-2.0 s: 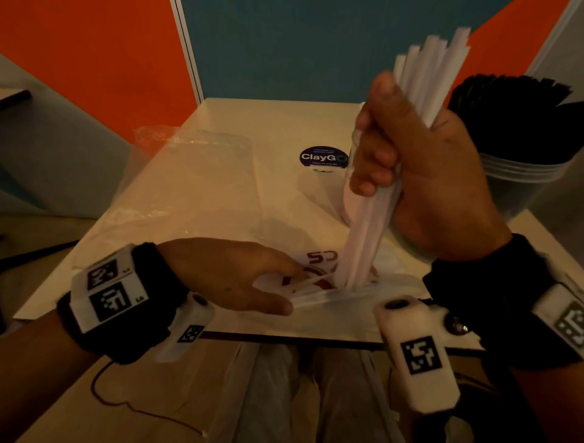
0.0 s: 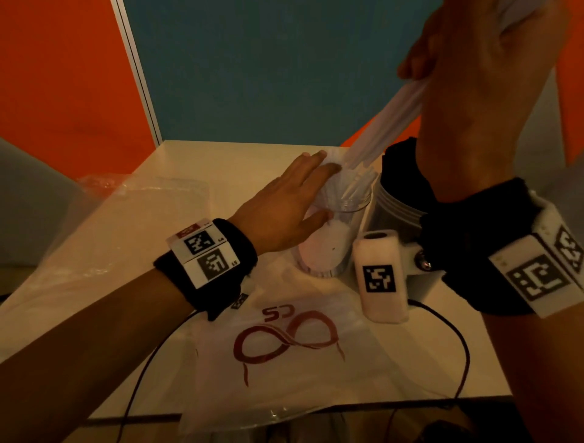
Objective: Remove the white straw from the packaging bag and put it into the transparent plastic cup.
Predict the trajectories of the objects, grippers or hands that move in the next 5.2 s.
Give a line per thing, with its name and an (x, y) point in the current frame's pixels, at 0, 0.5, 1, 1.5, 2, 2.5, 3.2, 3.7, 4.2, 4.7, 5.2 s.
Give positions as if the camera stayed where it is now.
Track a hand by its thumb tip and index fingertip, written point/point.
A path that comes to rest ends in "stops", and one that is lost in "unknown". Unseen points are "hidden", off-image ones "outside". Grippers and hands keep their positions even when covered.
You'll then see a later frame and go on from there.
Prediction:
white packaging bag with red logo: (287, 347) (287, 347) (287, 347) (287, 347) (295, 351) (294, 298) (290, 307) (265, 335) (256, 325) (287, 330) (297, 344)
bundle of white straws: hidden hidden hidden hidden hidden hidden (231, 328) (244, 322) (252, 305) (273, 287) (349, 218)
left hand: (331, 212)/(334, 164) (333, 210)/(328, 158) (336, 213)/(329, 162) (327, 218)/(318, 154) (266, 399)/(300, 314) (252, 297)/(275, 279) (245, 364)/(273, 280) (226, 352)/(255, 275) (222, 312)/(245, 269) (224, 313)/(258, 288) (197, 337)/(248, 320)

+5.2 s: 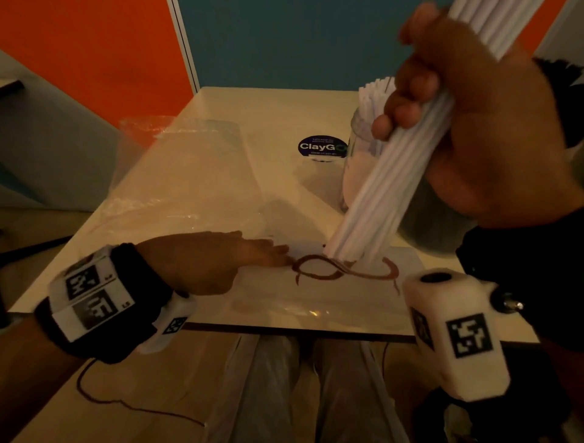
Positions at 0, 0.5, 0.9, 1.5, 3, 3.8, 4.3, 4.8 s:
white packaging bag with red logo: (338, 281) (343, 287) (343, 287) (343, 287) (343, 287) (343, 287) (343, 287) (312, 290)
bundle of white straws: (422, 132) (367, 179) (384, 143) (506, 6) (410, 58) hidden hidden hidden
left hand: (246, 265)/(293, 254) (361, 253)/(354, 196) (368, 214)/(377, 205) (372, 137)/(376, 130) (366, 134)/(372, 122) (363, 141)/(373, 119) (310, 350)/(360, 275) (320, 246)/(334, 260)
right hand: (410, 29)/(410, 49) (340, 151)/(337, 157) (356, 105)/(354, 118) outside (371, 35)/(407, 18) (359, 93)/(367, 97) (336, 98)/(342, 50) (308, 249)/(273, 252)

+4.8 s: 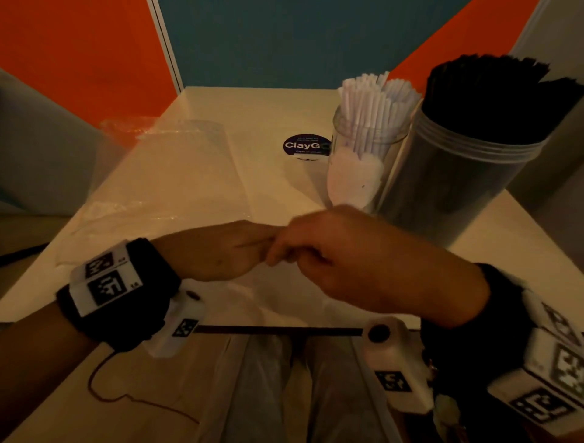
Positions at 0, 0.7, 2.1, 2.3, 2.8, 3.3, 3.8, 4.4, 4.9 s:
white packaging bag with red logo: (297, 288) (345, 235) (328, 230) (312, 228) (331, 250) (319, 271) stops
bundle of white straws: hidden hidden hidden (293, 242) (319, 192) (359, 133) (408, 24) (460, 9) (403, 61)
left hand: (302, 244)/(317, 258) (288, 231)/(313, 211) (262, 257)/(290, 201) (261, 238)/(286, 204) (260, 243)/(267, 258) (233, 225)/(268, 221) (356, 107)/(367, 71) (361, 117)/(348, 77) (364, 117)/(348, 69)
right hand: (289, 247)/(255, 251) (279, 254)/(274, 243) (290, 251)/(274, 230) (291, 241)/(274, 228) (307, 222)/(310, 235) (347, 72)/(346, 79) outside outside outside/(389, 20)

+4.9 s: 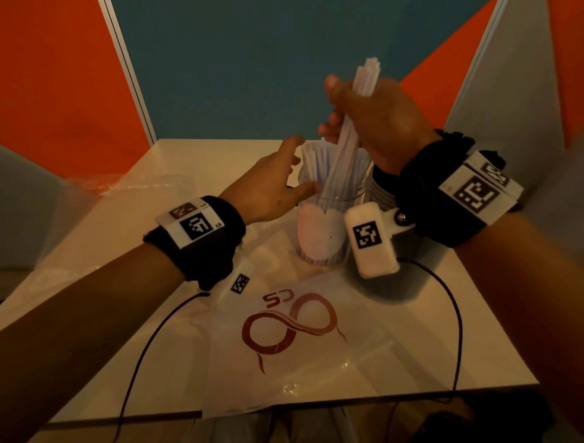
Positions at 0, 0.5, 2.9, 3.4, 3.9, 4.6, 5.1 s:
white packaging bag with red logo: (290, 333) (290, 333) (289, 304) (291, 300) (276, 299) (278, 316) (303, 300)
bundle of white straws: hidden hidden hidden hidden (254, 327) (277, 268) (350, 173)
left hand: (321, 181)/(304, 137) (323, 193)/(316, 137) (230, 392)/(245, 279) (222, 326)/(240, 313) (210, 316)/(212, 323) (233, 292)/(239, 287) (228, 314)/(233, 316)
right hand: (327, 79)/(332, 105) (306, 110)/(327, 54) (212, 341)/(200, 317) unknown

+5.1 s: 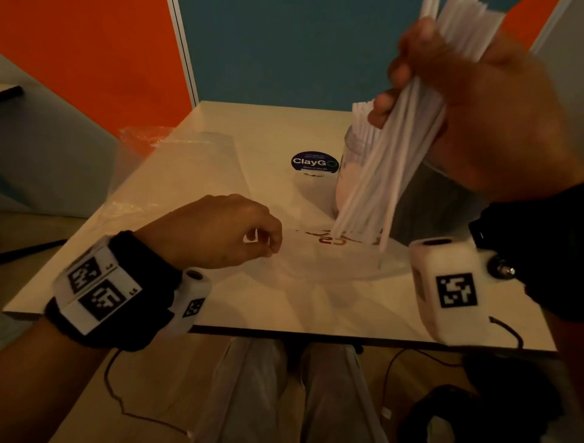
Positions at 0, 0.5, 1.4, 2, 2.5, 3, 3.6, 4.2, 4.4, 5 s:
white packaging bag with red logo: (339, 251) (335, 294) stops
transparent plastic cup: (354, 175) (354, 175) (354, 175) (370, 177) (331, 178) (314, 179) stops
bundle of white straws: (411, 123) (436, 75) (432, 49) (387, 107) hidden hidden hidden hidden hidden hidden
single white straw: hidden hidden hidden hidden hidden (329, 99) (332, 98) (336, 86) hidden hidden
left hand: (276, 250)/(280, 253) (432, 149)/(412, 95) (380, 138)/(361, 106) (401, 147)/(383, 97) (356, 144)/(340, 85) (335, 142)/(315, 97) (335, 145)/(315, 99) (335, 143)/(315, 97) (336, 141)/(316, 94) (328, 138)/(303, 67)
right hand: (419, 33)/(404, 55) outside/(459, 11) outside (377, 34)/(421, 14) (325, 62)/(337, 37) (337, 74)/(327, 70) (327, 73)/(328, 65) (333, 41)/(344, 38) (312, 95)/(324, 95) (297, 97)/(310, 102)

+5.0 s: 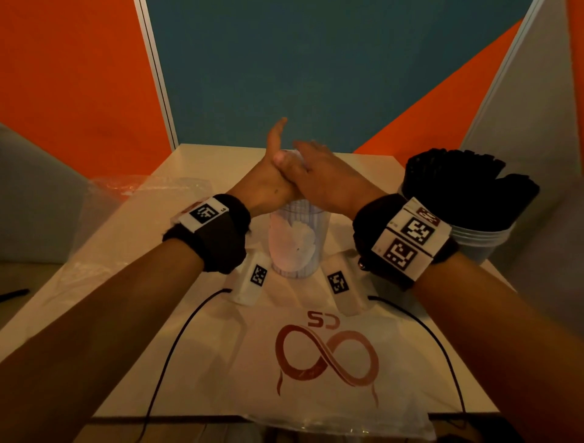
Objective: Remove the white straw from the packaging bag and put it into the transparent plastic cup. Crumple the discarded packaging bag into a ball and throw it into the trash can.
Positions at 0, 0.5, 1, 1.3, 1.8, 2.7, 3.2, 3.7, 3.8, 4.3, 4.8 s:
white packaging bag with red logo: (327, 364) (316, 359) (319, 357) (302, 316) (292, 343) (300, 341) (294, 352) (292, 351) (292, 349) (289, 343) (289, 341)
left hand: (310, 191)/(281, 123) (294, 307)/(290, 285) (274, 327)/(264, 327) (248, 310)/(237, 313) (220, 367)/(242, 361) (271, 403)/(280, 384) (260, 416)/(275, 401) (257, 428)/(285, 387) (263, 417)/(276, 385) (255, 361)/(263, 330) (262, 380)/(268, 374)
right hand: (277, 155)/(290, 156) (292, 297)/(277, 287) (328, 322)/(325, 303) outside/(246, 347) outside/(270, 394) (335, 383)/(315, 382) (346, 414)/(329, 397) (347, 433)/(330, 416) (352, 413)/(336, 401) (330, 376)/(332, 369) (331, 397)/(324, 382)

